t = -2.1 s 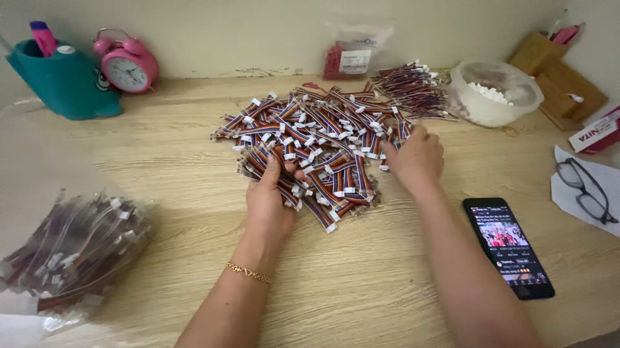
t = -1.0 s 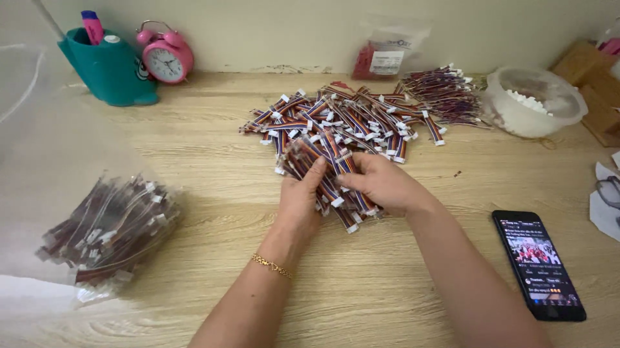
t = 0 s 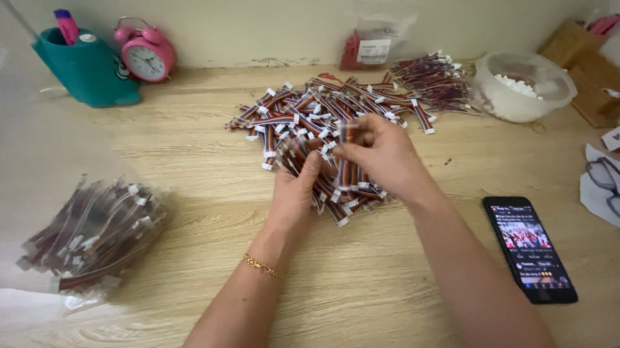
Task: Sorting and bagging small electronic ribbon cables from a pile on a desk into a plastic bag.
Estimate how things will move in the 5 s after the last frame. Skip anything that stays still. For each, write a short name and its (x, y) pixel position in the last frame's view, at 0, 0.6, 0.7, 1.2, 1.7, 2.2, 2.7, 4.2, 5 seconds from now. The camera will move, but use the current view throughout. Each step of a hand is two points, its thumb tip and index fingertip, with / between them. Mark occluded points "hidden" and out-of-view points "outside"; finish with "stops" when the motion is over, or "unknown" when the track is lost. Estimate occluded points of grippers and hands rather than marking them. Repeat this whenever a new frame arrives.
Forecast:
large bundle of striped ribbon cables: (304, 168) (280, 169) (279, 169) (273, 169) (288, 169) (300, 170) (262, 169) (281, 168) (286, 169)
left hand: (320, 152)/(320, 153) (298, 147)/(297, 148) (292, 147)/(296, 151) (280, 143)/(290, 162) (307, 146)/(305, 159) (321, 148)/(310, 151) (265, 145)/(273, 145) (295, 149)/(296, 153) (302, 144)/(308, 150)
right hand: (336, 143)/(343, 133) (367, 163)/(358, 147) (366, 169)/(353, 151) (320, 184)/(336, 174) (346, 158)/(351, 162) (329, 159)/(322, 153) (377, 170)/(348, 146) (357, 151)/(347, 151) (349, 145)/(345, 127)

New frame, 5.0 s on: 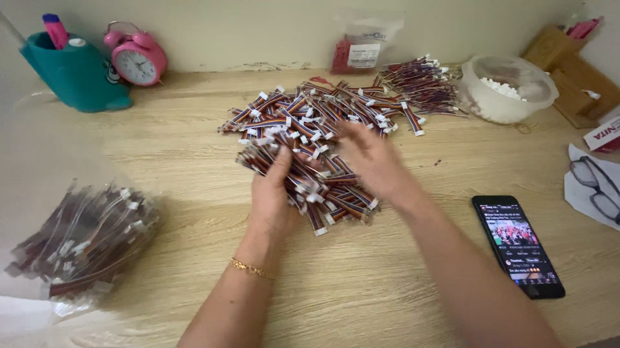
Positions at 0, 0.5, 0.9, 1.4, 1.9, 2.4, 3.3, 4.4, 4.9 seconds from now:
large bundle of striped ribbon cables: (279, 170) (255, 171) (251, 170) (268, 170) (295, 170) (283, 168) (252, 170) stops
left hand: (294, 146)/(300, 151) (255, 145)/(264, 149) (252, 146)/(264, 149) (284, 150)/(283, 152) (320, 158)/(312, 152) (310, 152)/(303, 148) (257, 144)/(263, 151) (264, 144)/(270, 152) (265, 145)/(271, 152)
right hand: (340, 146)/(337, 129) (380, 173)/(384, 175) (335, 184)/(332, 175) (344, 163)/(345, 152) (309, 166)/(315, 163) (302, 165)/(310, 161) (349, 175)/(352, 167) (356, 177)/(365, 174) (374, 188)/(380, 182)

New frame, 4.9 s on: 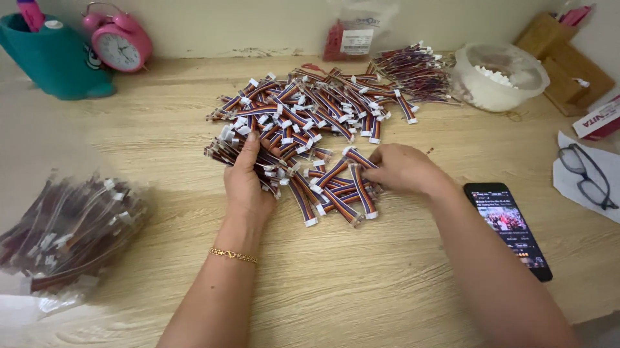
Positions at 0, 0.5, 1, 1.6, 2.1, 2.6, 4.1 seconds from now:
right hand: (367, 177)/(373, 170) (383, 158)/(388, 156) (371, 207)/(373, 186) (345, 178)/(339, 171) (350, 224)/(354, 204) (372, 190)/(364, 178) (363, 209)/(362, 200)

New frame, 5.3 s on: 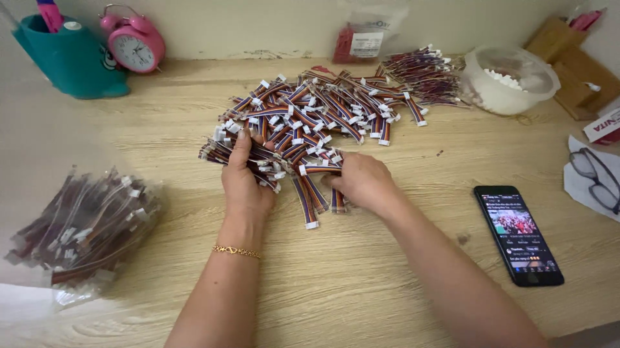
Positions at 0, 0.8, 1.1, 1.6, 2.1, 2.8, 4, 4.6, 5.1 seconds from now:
large bundle of striped ribbon cables: (242, 155) (236, 155) (239, 155) (331, 163) (318, 159) (322, 178) (277, 141) outside hidden
left hand: (243, 132)/(253, 135) (237, 130)/(244, 135) (239, 130)/(248, 134) (338, 161)/(334, 165) (342, 148)/(343, 151) (346, 170)/(340, 158) (277, 135)/(243, 100) unknown
right hand: (331, 191)/(342, 182) (290, 208)/(315, 192) (344, 210)/(355, 202) (340, 152)/(339, 158) (330, 149)/(335, 134) (320, 160)/(318, 95) (231, 183)/(242, 156) outside unknown

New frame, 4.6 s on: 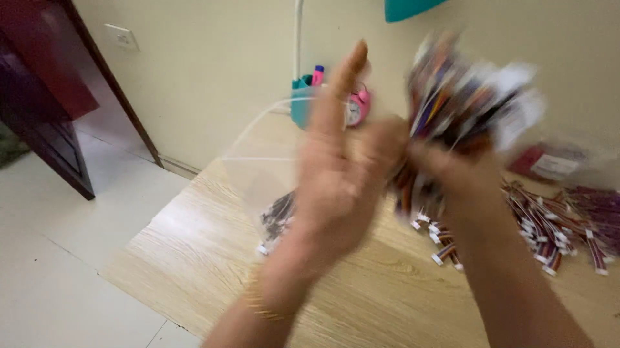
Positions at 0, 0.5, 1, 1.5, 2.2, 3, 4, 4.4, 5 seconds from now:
large bundle of striped ribbon cables: (455, 121) (261, 64) (303, 176) (297, 214) hidden hidden hidden hidden hidden
clear plastic zip bag of cables: (276, 189) (276, 189) (305, 200) (301, 195) (296, 191) stops
small bundle of striped ribbon cables: hidden hidden hidden hidden hidden hidden (537, 256) (466, 262) (478, 301)
left hand: (394, 120)/(361, 50) (278, 202)/(257, 170) (283, 193)/(276, 187) (274, 180)/(271, 175) (413, 284)/(446, 259) (452, 260)/(459, 243) (512, 269)/(508, 278) (483, 255)/(485, 257) (499, 285)/(490, 306)
right hand: (407, 147)/(427, 81) (249, 111)/(244, 17) (313, 190)/(285, 178) (275, 171)/(274, 172) (522, 312)/(526, 286) (493, 270)/(506, 244) (555, 283)/(556, 263) (479, 325)/(507, 272) outside/(484, 252)

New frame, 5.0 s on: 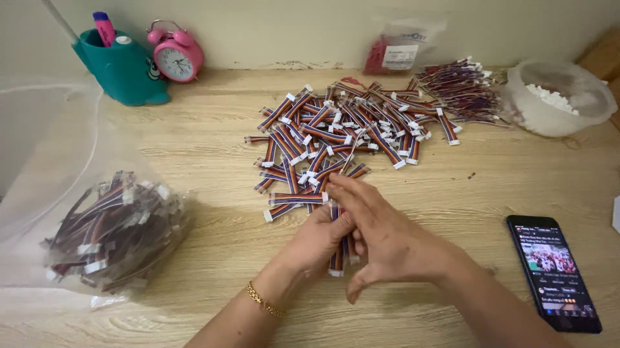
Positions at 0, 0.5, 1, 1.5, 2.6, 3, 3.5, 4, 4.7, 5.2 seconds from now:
small bundle of striped ribbon cables: (341, 237) (346, 229) (241, 176) (280, 188) (301, 195) (309, 199) (269, 182) (291, 193) (318, 203) (263, 182)
left hand: (358, 211)/(357, 233) (363, 212)/(356, 233) (235, 148)/(246, 154) (286, 162)/(296, 164) (307, 169)/(313, 177) (320, 185)/(322, 201) (275, 162)/(283, 158) (310, 175)/(307, 180) (342, 190)/(340, 184) (262, 153)/(276, 155)
right hand: (348, 303)/(328, 187) (348, 295)/(336, 189) (286, 211)/(286, 205) (341, 172)/(339, 167) (324, 240)/(324, 140) (330, 256)/(317, 149) (344, 216)/(369, 184) (399, 194)/(394, 180) (347, 228)/(342, 185) (370, 220)/(393, 204)

